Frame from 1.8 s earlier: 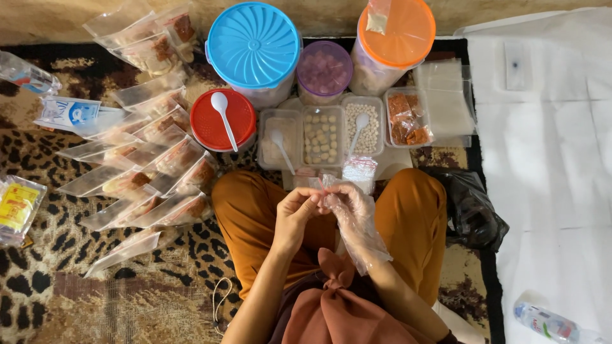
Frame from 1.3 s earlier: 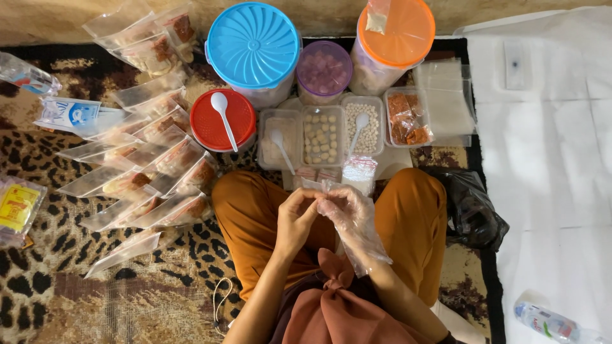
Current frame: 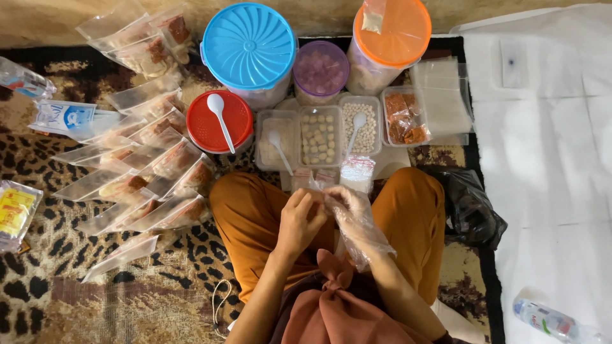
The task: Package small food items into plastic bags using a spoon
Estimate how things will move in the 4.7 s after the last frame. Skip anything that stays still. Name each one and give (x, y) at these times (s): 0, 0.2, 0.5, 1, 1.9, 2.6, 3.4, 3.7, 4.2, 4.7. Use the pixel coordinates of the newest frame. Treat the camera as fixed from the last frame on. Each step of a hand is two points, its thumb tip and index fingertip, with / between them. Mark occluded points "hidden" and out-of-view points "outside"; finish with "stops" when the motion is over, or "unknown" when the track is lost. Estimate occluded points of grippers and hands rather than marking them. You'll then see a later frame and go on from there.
small clear zip bag: (318, 189) (318, 190) (322, 194) (322, 188) (324, 187) (298, 189) (299, 177) (294, 180) (296, 183) (290, 187)
clear rectangular container lid: (360, 124) (360, 124) (360, 124) (360, 124) (360, 124) (360, 124) (360, 124) (364, 119) (324, 134) (318, 130)
left hand: (325, 203)/(322, 203) (322, 205)/(321, 207) (330, 211)/(331, 186) (334, 206)/(327, 178) (335, 196)/(328, 178) (307, 198)/(298, 174) (305, 184)/(298, 168) (302, 187)/(295, 170) (304, 189)/(298, 173) (299, 191)/(294, 176)
right hand: (324, 199)/(321, 194) (327, 194)/(327, 190) (322, 197)/(321, 190) (332, 193)/(333, 173) (329, 190)/(329, 176) (347, 184)/(346, 174) (364, 149)/(369, 144) (375, 149)/(377, 139) (339, 169)/(340, 163) (326, 169)/(331, 156)

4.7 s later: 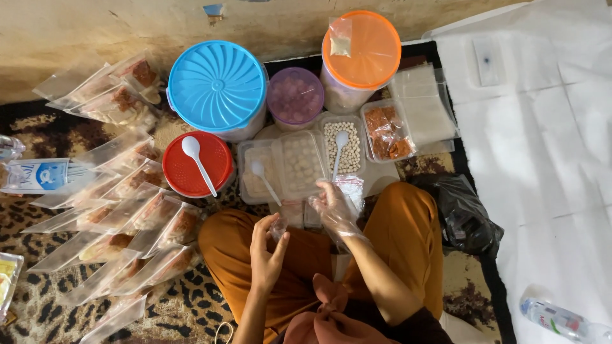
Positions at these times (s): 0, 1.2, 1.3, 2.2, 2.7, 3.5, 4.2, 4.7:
white plastic spoon: (338, 150) (340, 148) (343, 149) (347, 155) (369, 158) (353, 131) (352, 152) (347, 149)
right hand: (313, 198)/(317, 183) (352, 172)/(344, 152) (342, 151)/(339, 158) (343, 151)/(342, 158) (361, 145)/(365, 160) (350, 127)/(346, 126) (348, 151)/(339, 146) (350, 149)/(339, 139)

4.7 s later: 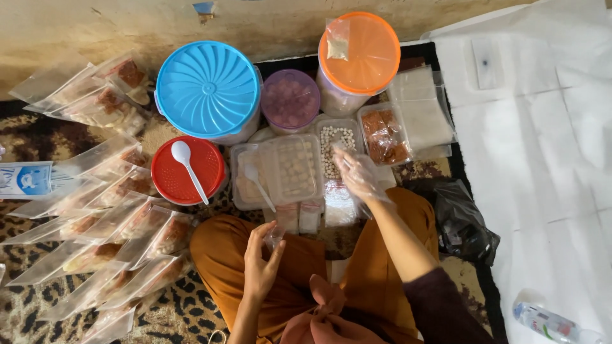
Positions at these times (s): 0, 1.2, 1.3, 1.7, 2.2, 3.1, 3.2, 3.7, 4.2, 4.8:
small clear zip bag: (273, 237) (280, 237) (279, 238) (279, 238) (280, 238) (279, 238) (278, 238) (283, 238) stops
white plastic spoon: (344, 153) (356, 167) (355, 162) (356, 142) (345, 163) (348, 156) (345, 160) (357, 168) stops
left hand: (282, 241)/(275, 224) (290, 241)/(283, 224) (289, 241)/(282, 224) (288, 243)/(281, 225) (288, 242)/(282, 225) (288, 243)/(282, 225) (287, 244)/(281, 226) (292, 243)/(286, 225) (292, 246)/(285, 227) (297, 245)/(290, 224)
right hand: (348, 154)/(336, 144) (351, 158)/(345, 161) (354, 150)/(344, 155) (354, 146)/(348, 138) (353, 165)/(346, 158) (342, 154)/(340, 159) (340, 159)/(337, 161) (358, 166)/(353, 162) (366, 167)/(358, 163) (374, 165)/(364, 163)

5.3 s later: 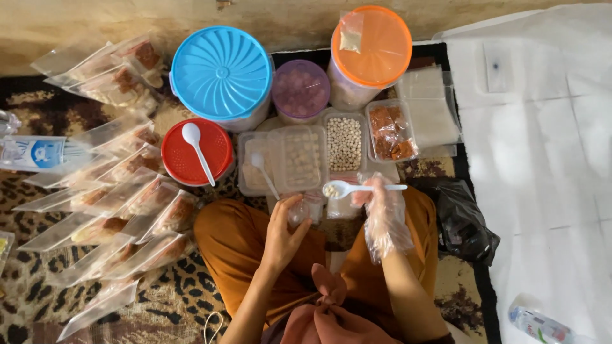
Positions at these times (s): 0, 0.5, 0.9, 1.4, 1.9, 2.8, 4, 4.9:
small clear zip bag: (301, 211) (305, 227) (300, 236) (296, 232) (303, 235) (315, 227) (296, 221) (301, 216)
white plastic spoon: (359, 188) (330, 229) (317, 254) (329, 252) (328, 272) (344, 232) (376, 151) (362, 160)
left hand: (310, 220)/(301, 196) (316, 235)/(306, 211) (312, 246)/(300, 221) (295, 239)/(290, 219) (288, 233)/(294, 227) (308, 239)/(310, 212) (299, 223)/(301, 213) (299, 220)/(304, 204)
right hand: (376, 176)/(363, 180) (326, 223)/(320, 231) (309, 256)/(307, 260) (335, 252)/(325, 255) (320, 270)/(315, 276) (354, 226)/(343, 232) (377, 152)/(373, 144) (363, 159)/(356, 152)

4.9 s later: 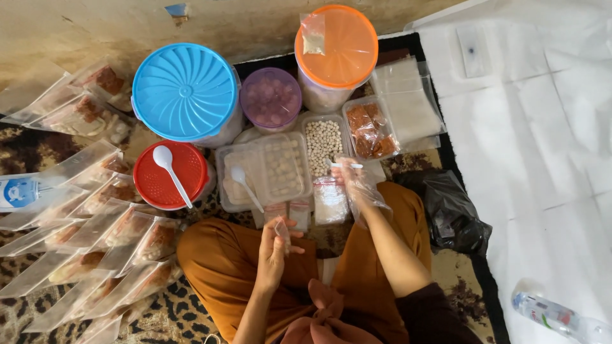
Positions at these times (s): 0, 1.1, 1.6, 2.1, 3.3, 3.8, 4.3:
white plastic spoon: (342, 165) (331, 162) (343, 151) (336, 147) (324, 139) (338, 126) (338, 148)
right hand: (343, 164)/(336, 158) (333, 151)/(328, 153) (350, 144)/(342, 144) (340, 136)/(333, 140) (359, 162)/(331, 135) (337, 127)/(333, 120) (338, 151)/(333, 145)

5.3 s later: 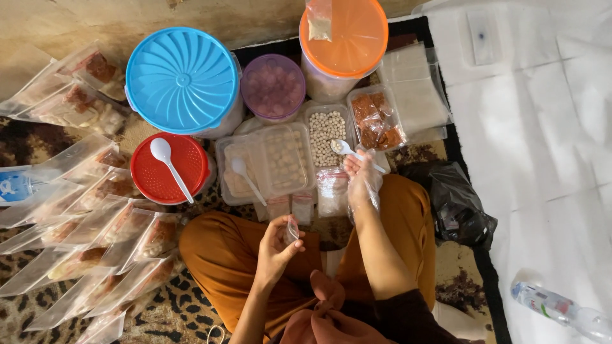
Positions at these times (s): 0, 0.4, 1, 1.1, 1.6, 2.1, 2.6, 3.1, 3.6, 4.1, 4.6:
small clear zip bag: (291, 231) (297, 211) (303, 190) (302, 190) (291, 215) (292, 219) (290, 221) (289, 222) (298, 220) (292, 230) (288, 227)
white plastic spoon: (356, 155) (362, 170) (327, 191) (337, 187) (350, 152) (352, 157) (353, 161) (354, 162) (337, 213) (318, 233) (349, 192)
left hand: (301, 242)/(292, 220) (307, 220)/(295, 200) (316, 201)/(303, 177) (314, 201)/(301, 178) (302, 224)/(288, 203) (304, 228)/(291, 207) (301, 231)/(289, 210) (301, 230)/(287, 210) (310, 233)/(295, 209) (308, 238)/(292, 215) (298, 238)/(281, 216)
right hand: (369, 154)/(356, 151) (383, 165)/(366, 164) (327, 180)/(322, 186) (342, 175)/(332, 181) (355, 148)/(346, 147) (362, 157)/(354, 150) (368, 159)/(356, 154) (372, 160)/(359, 157) (353, 201)/(339, 208) (321, 224)/(315, 237) (358, 187)/(345, 194)

